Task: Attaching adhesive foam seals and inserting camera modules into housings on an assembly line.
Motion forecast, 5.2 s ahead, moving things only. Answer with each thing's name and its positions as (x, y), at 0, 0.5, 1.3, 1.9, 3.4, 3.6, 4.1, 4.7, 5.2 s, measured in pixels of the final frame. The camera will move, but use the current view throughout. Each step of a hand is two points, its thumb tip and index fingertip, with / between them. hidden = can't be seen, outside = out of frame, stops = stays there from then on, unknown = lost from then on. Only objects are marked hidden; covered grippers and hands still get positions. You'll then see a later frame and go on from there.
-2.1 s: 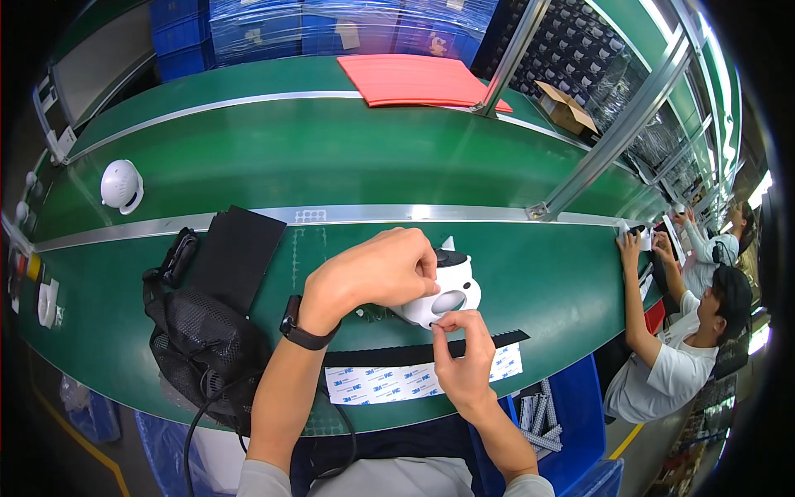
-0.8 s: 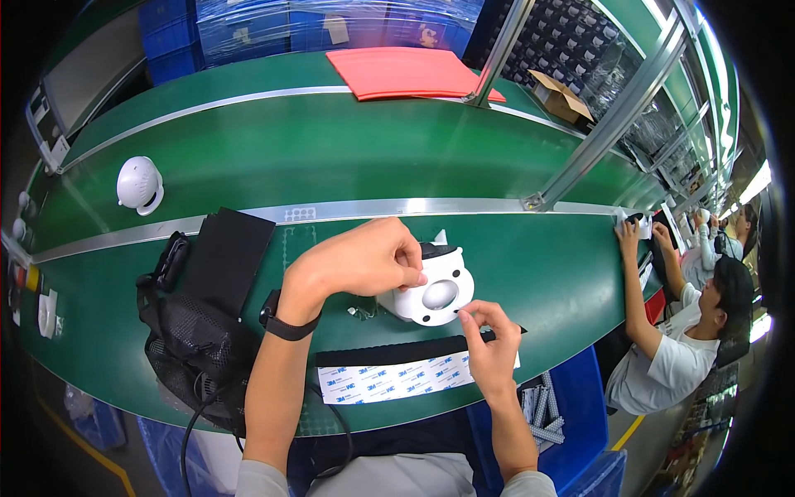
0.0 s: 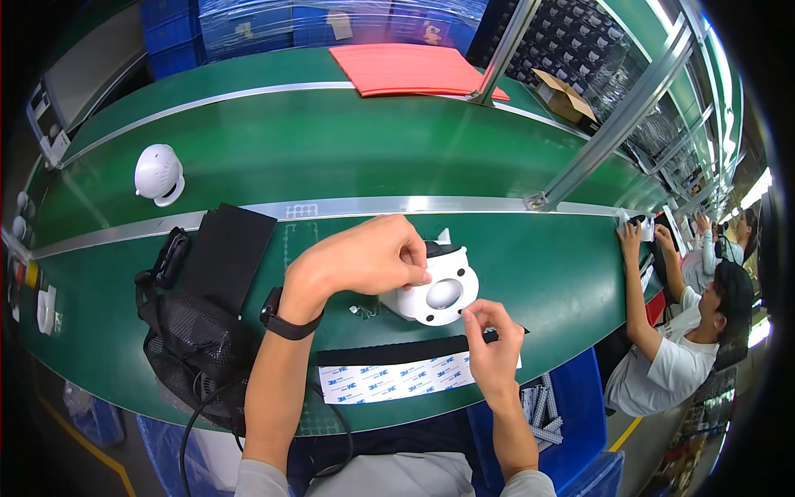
white mini fan with black grille: (435, 283) (435, 282) (436, 282) (437, 283) (450, 267) (491, 215) (453, 169) (409, 145) (439, 140)
left hand: (422, 283)/(410, 279) (426, 281)/(412, 276) (429, 278)/(411, 275) (428, 279)/(411, 276) (443, 253)/(423, 244) (464, 191)/(429, 194) (432, 197)/(421, 200) (386, 193)/(363, 154) (389, 220)/(385, 192)
right hand: (464, 312)/(468, 309) (464, 312)/(466, 306) (467, 309)/(466, 309) (464, 310)/(466, 308) (460, 289)/(462, 270) (486, 258)/(502, 249) (461, 232)/(475, 223) (416, 178)/(424, 107) (438, 159)/(440, 112)

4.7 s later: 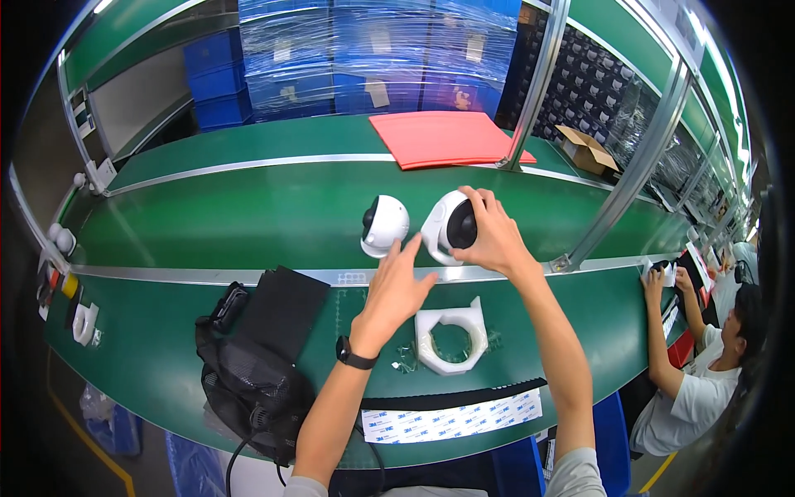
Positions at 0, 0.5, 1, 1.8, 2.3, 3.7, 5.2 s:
white mini fan with black grille: (452, 226) (476, 214) (509, 215) stops
left hand: (433, 268)/(413, 233) (439, 295)/(435, 271) outside outside outside outside outside
right hand: (457, 253)/(464, 190) (476, 231)/(477, 187) (428, 228)/(429, 210) (406, 296)/(419, 302) (408, 296)/(420, 303) (405, 296)/(418, 303) (403, 298)/(414, 305)

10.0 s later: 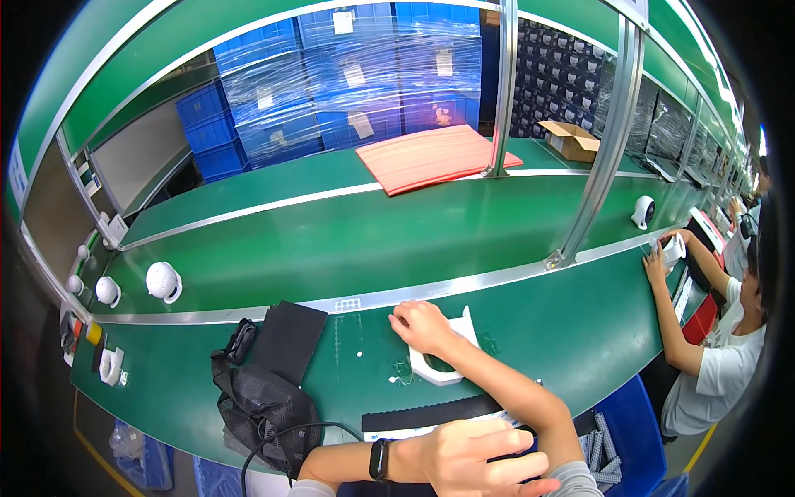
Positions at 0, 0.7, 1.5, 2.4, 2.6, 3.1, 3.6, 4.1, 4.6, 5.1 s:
left hand: outside/(552, 483) outside (540, 462)/outside outside/(501, 463) (526, 491)/(485, 487) (535, 463)/outside (438, 301)/(447, 306) (438, 300)/(476, 309) (433, 319)/(451, 324) (538, 422)/(526, 417)
right hand: (391, 318)/(402, 321) (391, 318)/(401, 322) (392, 318)/(402, 322) (391, 316)/(403, 321) (391, 316)/(403, 321) (390, 318)/(401, 322) (386, 332)/(396, 329) (384, 324)/(395, 328) (383, 329)/(396, 337) (392, 318)/(401, 321)

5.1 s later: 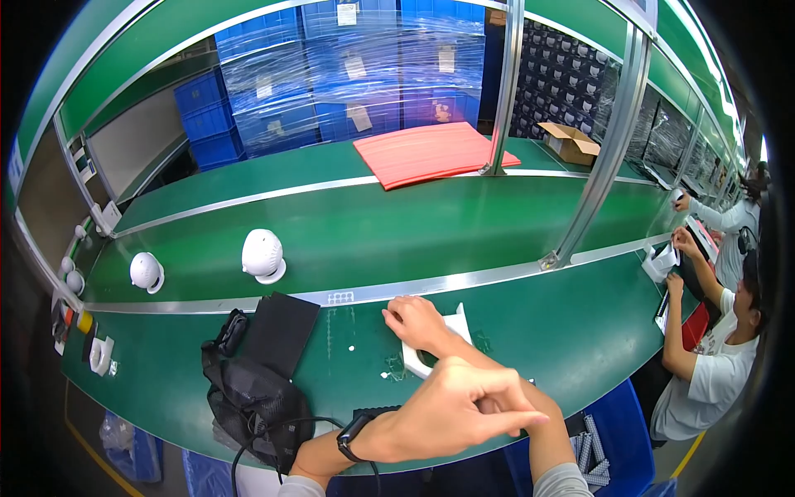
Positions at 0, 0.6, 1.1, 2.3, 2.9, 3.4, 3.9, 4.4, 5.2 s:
white mini fan with black grille: (262, 255) (262, 255) (262, 255) (262, 255) (344, 246) (380, 250) (426, 355) (441, 349) (441, 349)
left hand: (533, 422)/(521, 416) (556, 451)/(571, 440) (456, 443)/(502, 425) (433, 454)/(435, 444) (438, 469)/(441, 458) outside (443, 397)/(388, 351) (460, 435)/(450, 416) (476, 443)/(459, 436)
right hand: (384, 313)/(393, 316) (382, 309)/(393, 314) (384, 310)/(393, 313) (385, 311)/(394, 314) (360, 260)/(344, 228) (387, 247)/(414, 215) (452, 338)/(445, 322) (479, 381)/(481, 372) (474, 382)/(474, 377)

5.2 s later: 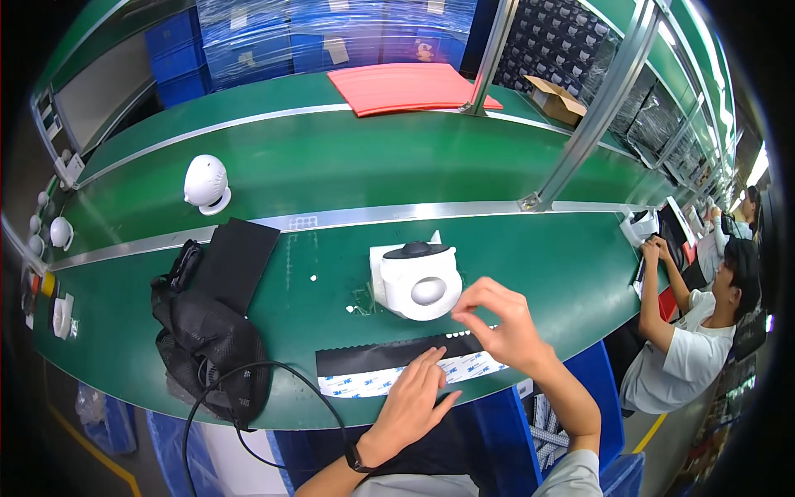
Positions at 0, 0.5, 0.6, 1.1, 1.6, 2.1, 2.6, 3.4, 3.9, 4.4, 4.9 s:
left hand: (456, 391)/(437, 382) (401, 284)/(383, 298) (402, 284)/(385, 297) (402, 285)/(384, 301) (411, 280)/(387, 293) (412, 280)/(384, 293) (414, 281)/(385, 293) (413, 281)/(382, 289) (439, 386)/(420, 383) (436, 385)/(414, 378) (415, 320)/(393, 325)
right hand: (457, 318)/(457, 311) (420, 279)/(420, 258) (420, 278)/(419, 257) (416, 280)/(417, 256) (448, 273)/(456, 266) (452, 273)/(454, 271) (451, 275)/(453, 270) (449, 274)/(457, 275) (452, 338)/(455, 331) (443, 352)/(444, 345) (426, 317)/(435, 303)

